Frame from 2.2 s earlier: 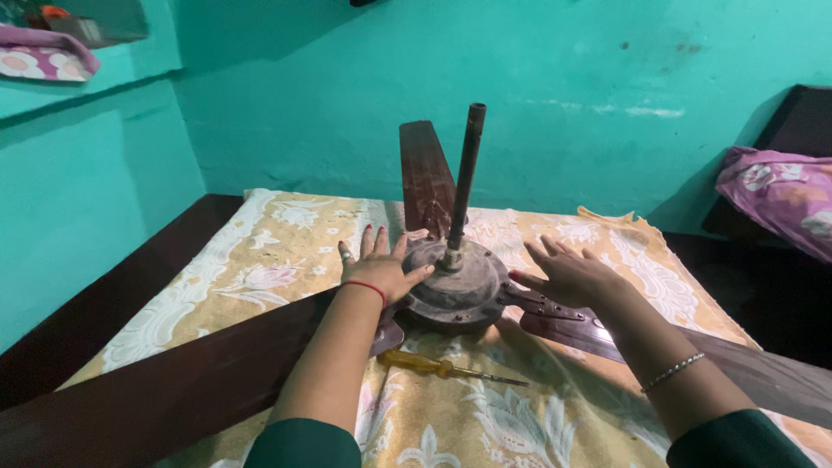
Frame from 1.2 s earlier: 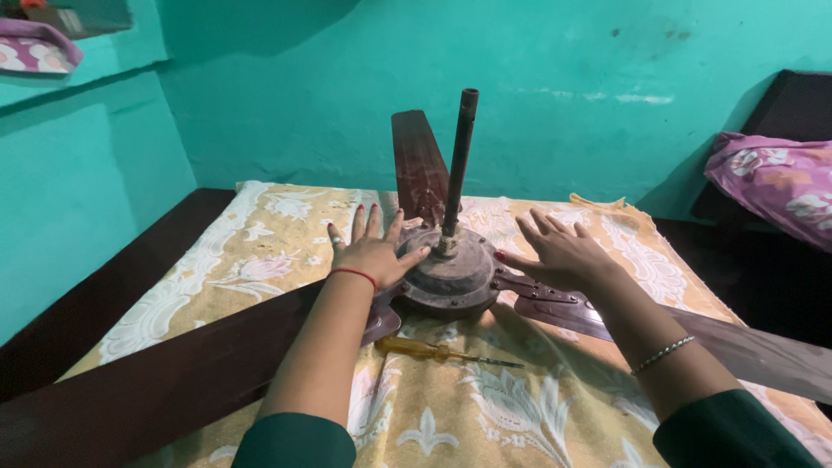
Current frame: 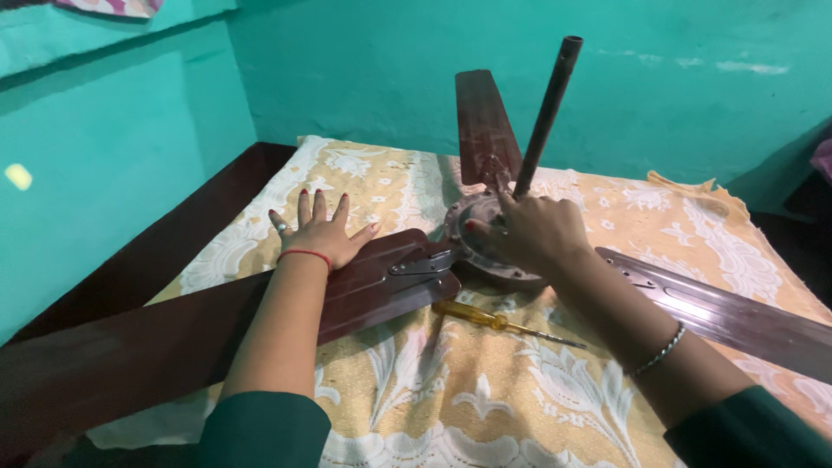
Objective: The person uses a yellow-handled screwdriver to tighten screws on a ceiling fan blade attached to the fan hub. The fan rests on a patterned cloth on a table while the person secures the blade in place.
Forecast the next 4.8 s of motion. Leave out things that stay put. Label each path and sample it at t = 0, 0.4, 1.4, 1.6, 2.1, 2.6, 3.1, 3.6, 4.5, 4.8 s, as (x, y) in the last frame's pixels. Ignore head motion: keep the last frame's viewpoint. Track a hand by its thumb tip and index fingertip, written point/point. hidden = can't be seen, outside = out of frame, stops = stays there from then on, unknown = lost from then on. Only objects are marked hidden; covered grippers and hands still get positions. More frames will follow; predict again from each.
yellow-handled screwdriver: (501, 322) (501, 322) (501, 322) (501, 322) (501, 322) (512, 319) hidden hidden (532, 259) (569, 157)
left hand: (376, 226)/(344, 193) (450, 231)/(416, 191) (484, 231)/(451, 187) (488, 233)/(464, 194) (507, 306)/(489, 300) (485, 322)/(487, 314) (508, 361)/(501, 351) (555, 406)/(547, 403) (505, 266)/(515, 263) (583, 168)/(571, 146)
right hand: (468, 229)/(496, 177) (575, 231)/(615, 215) (568, 239)/(598, 203) (539, 252)/(569, 209) (549, 303)/(582, 229) (583, 322)/(579, 247) stops

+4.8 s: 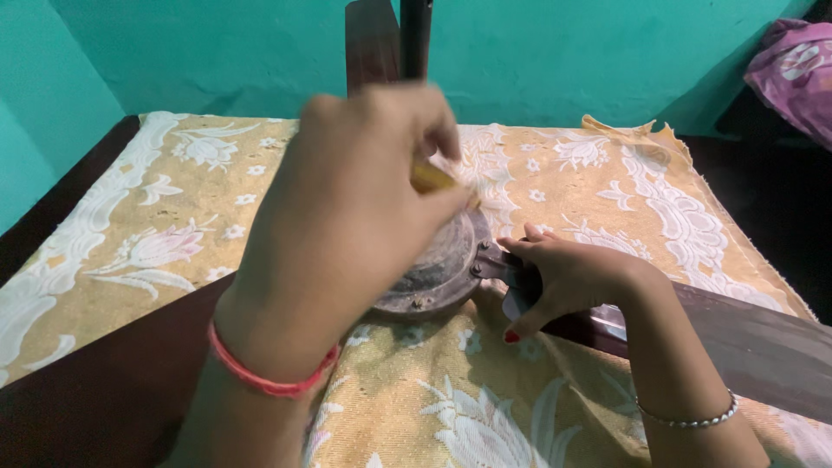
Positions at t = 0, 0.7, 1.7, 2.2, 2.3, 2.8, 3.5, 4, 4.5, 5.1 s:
yellow-handled screwdriver: (445, 185) (431, 91) (497, 126) (502, 134) (506, 132) (492, 127) (517, 137) (517, 143) (516, 150) (497, 153)
left hand: (486, 178)/(463, 141) (455, 55)/(426, 27) (515, 102)/(476, 62) (522, 121)/(485, 90) (524, 120)/(486, 88) (498, 113)/(464, 79) (562, 80)/(532, 55) (553, 102)/(525, 79) (553, 97)/(535, 74) (531, 105)/(499, 79)
right hand: (514, 350)/(506, 241) (520, 332)/(510, 221) (520, 340)/(509, 244) (513, 341)/(493, 245) (515, 339)/(497, 254) (520, 336)/(501, 254) (499, 195)/(496, 169) (490, 241)/(480, 229) (488, 252)/(478, 244) (488, 253)/(485, 244)

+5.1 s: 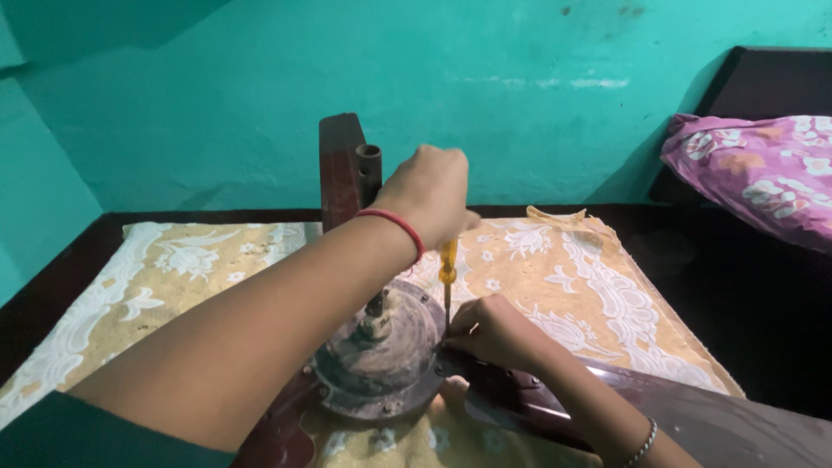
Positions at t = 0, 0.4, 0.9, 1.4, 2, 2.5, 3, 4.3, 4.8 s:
left hand: (473, 224)/(445, 203) (457, 209)/(457, 214) (481, 271)/(473, 238) (420, 270)/(420, 250) (434, 267)/(446, 263) (446, 268)/(438, 251) (419, 256)/(425, 235) (488, 223)/(481, 197) (480, 213)/(476, 186)
right hand: (451, 346)/(449, 336) (448, 341)/(446, 333) (452, 341)/(446, 333) (456, 348)/(443, 337) (451, 345)/(441, 334) (451, 345)/(443, 336) (452, 345)/(443, 337) (505, 439)/(520, 328) (516, 350)/(523, 331)

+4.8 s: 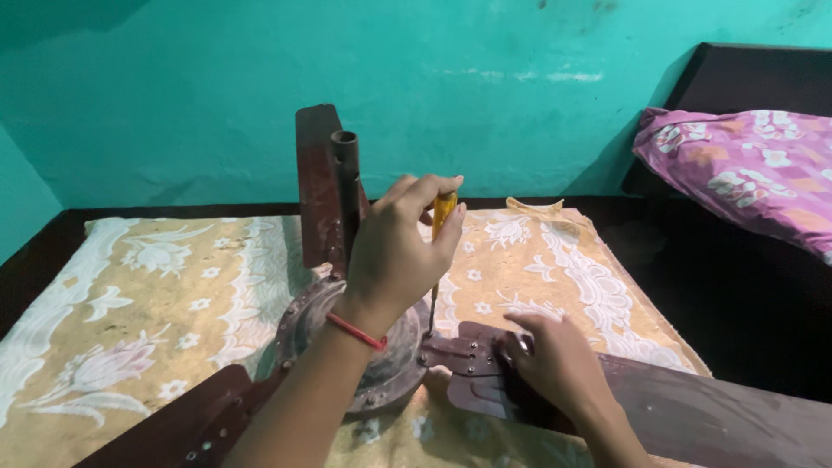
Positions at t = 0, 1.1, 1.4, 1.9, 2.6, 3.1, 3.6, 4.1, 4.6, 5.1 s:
left hand: (462, 207)/(457, 179) (444, 204)/(441, 190) (440, 209)/(439, 195) (433, 207)/(436, 180) (471, 216)/(471, 178) (450, 212)/(450, 175) (441, 221)/(432, 167) (438, 222)/(428, 169) (445, 224)/(437, 173) (452, 227)/(449, 177)
right hand: (500, 340)/(507, 321) (567, 408)/(549, 401) (565, 411)/(537, 406) (521, 347)/(508, 340) (512, 356)/(506, 342) (518, 384)/(515, 364) (518, 387)/(506, 371) (517, 388)/(516, 367) stops

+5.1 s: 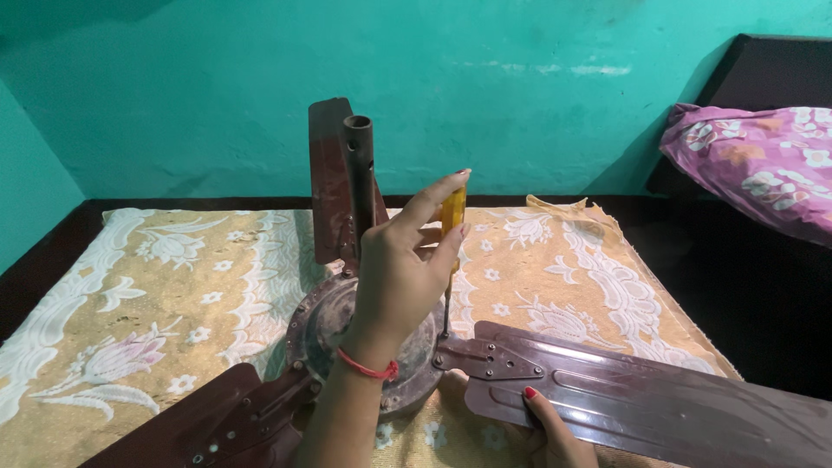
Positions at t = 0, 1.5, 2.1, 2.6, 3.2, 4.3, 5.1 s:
yellow-handled screwdriver: (451, 257) (452, 259) (460, 251) (458, 251) (457, 248) (471, 279) (472, 281)
left hand: (469, 226)/(468, 173) (471, 230)/(470, 174) (475, 223)/(473, 170) (470, 226)/(476, 171) (471, 223)/(473, 170) (497, 219)/(497, 190) (496, 203)/(492, 194)
right hand: (534, 394)/(532, 373) (530, 393)/(539, 369) (532, 393)/(542, 369) (532, 395)/(542, 368) (532, 394)/(531, 372) (538, 397)/(516, 386) (535, 396)/(518, 386)

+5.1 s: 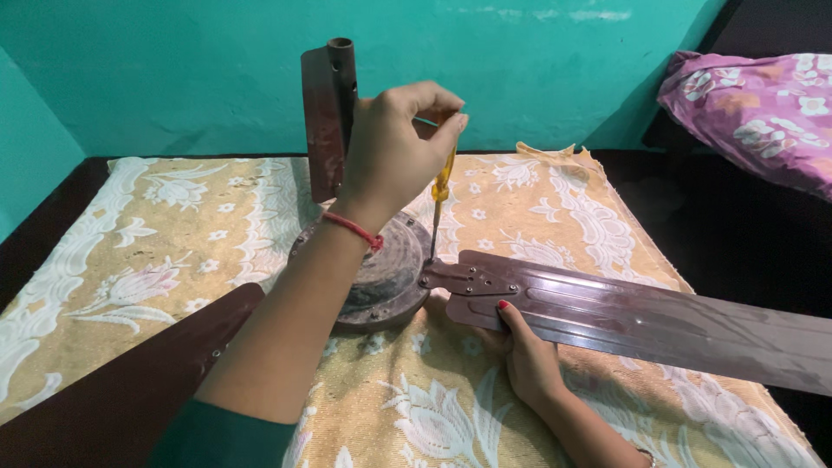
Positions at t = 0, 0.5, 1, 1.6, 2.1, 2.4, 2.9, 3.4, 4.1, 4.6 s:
left hand: (460, 116)/(457, 108) (454, 114)/(452, 104) (458, 110)/(457, 97) (458, 112)/(460, 96) (466, 121)/(457, 109) (463, 114)/(457, 100) (459, 119)/(454, 91) (462, 131)/(455, 98) (460, 132)/(455, 89) (461, 132)/(453, 88)

